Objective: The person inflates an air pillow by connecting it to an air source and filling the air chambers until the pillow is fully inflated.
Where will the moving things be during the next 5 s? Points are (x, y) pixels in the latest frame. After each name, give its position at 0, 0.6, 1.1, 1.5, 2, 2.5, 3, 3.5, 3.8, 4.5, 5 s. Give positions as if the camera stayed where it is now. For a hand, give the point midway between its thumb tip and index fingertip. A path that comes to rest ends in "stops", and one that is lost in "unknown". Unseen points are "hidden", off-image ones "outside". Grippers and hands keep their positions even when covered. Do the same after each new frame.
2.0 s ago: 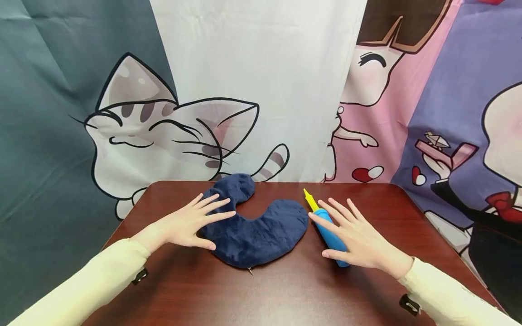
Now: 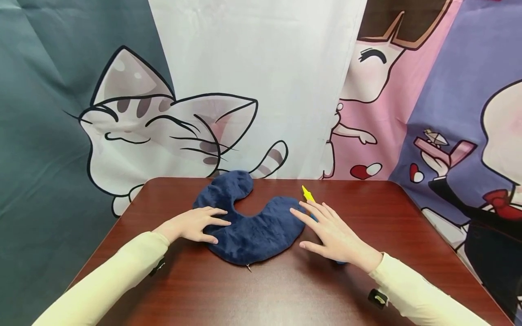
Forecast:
left hand: (223, 234) (225, 237) (227, 238) (225, 239) (229, 241) (231, 241) (233, 241) (236, 243) (238, 244) stops
right hand: (294, 229) (293, 231) (291, 231) (288, 225) (285, 219) (282, 225) (280, 231) (281, 236) (280, 236) (281, 229) (282, 225)

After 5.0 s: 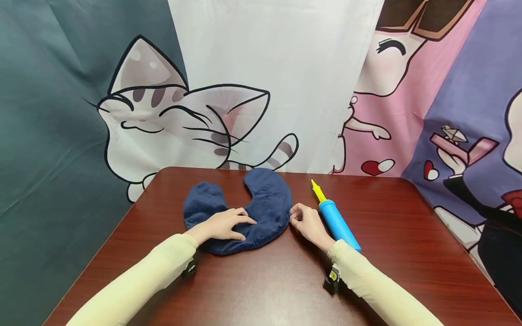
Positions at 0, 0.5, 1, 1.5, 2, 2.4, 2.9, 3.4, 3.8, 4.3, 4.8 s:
left hand: (250, 233) (253, 232) (256, 232) (257, 232) (259, 231) (259, 231) (259, 231) (262, 229) (265, 227) (266, 224) (268, 220)
right hand: (290, 218) (292, 221) (293, 223) (295, 228) (293, 232) (290, 236) (288, 241) (291, 227) (293, 222) (292, 216) (290, 211)

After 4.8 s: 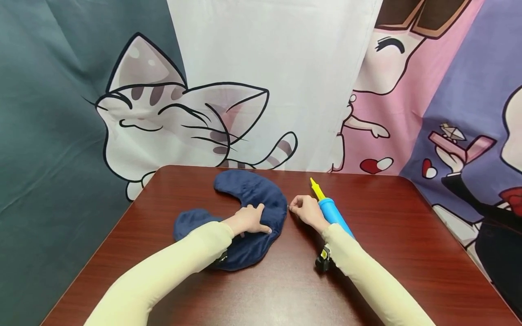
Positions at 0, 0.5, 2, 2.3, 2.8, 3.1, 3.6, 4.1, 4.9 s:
left hand: (267, 218) (265, 226) (268, 223) (269, 223) (274, 213) (276, 206) stops

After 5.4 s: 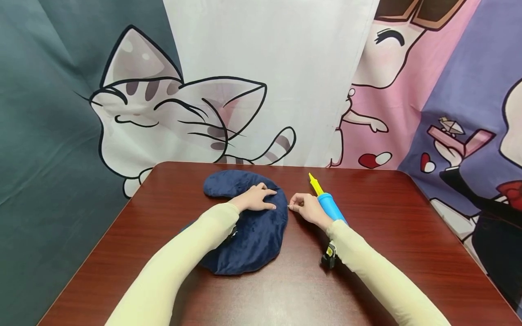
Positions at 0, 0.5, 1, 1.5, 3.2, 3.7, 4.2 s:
left hand: (276, 201) (274, 219) (273, 221) unknown
right hand: (290, 207) (291, 208) (290, 210) (290, 214) (287, 214) (287, 219) (288, 223)

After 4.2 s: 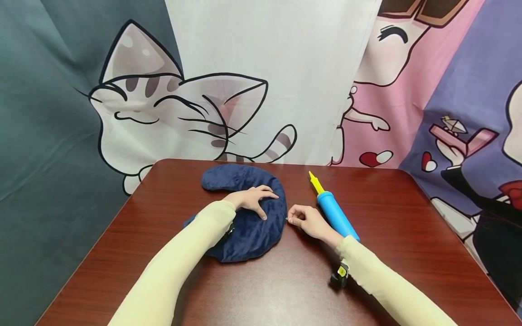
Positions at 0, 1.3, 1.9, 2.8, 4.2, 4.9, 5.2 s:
right hand: (289, 221) (285, 234) (275, 245) (285, 215) (283, 203) stops

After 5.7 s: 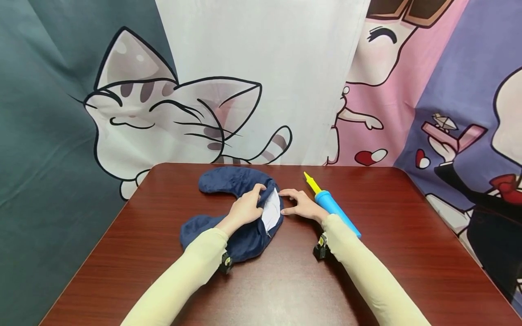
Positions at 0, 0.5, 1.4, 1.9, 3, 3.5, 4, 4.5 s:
left hand: (263, 199) (260, 204) (254, 211) (253, 214) (255, 214) (253, 219) stops
right hand: (279, 203) (280, 203) (279, 203) (280, 203) (279, 209) (278, 218) (279, 222) (279, 214)

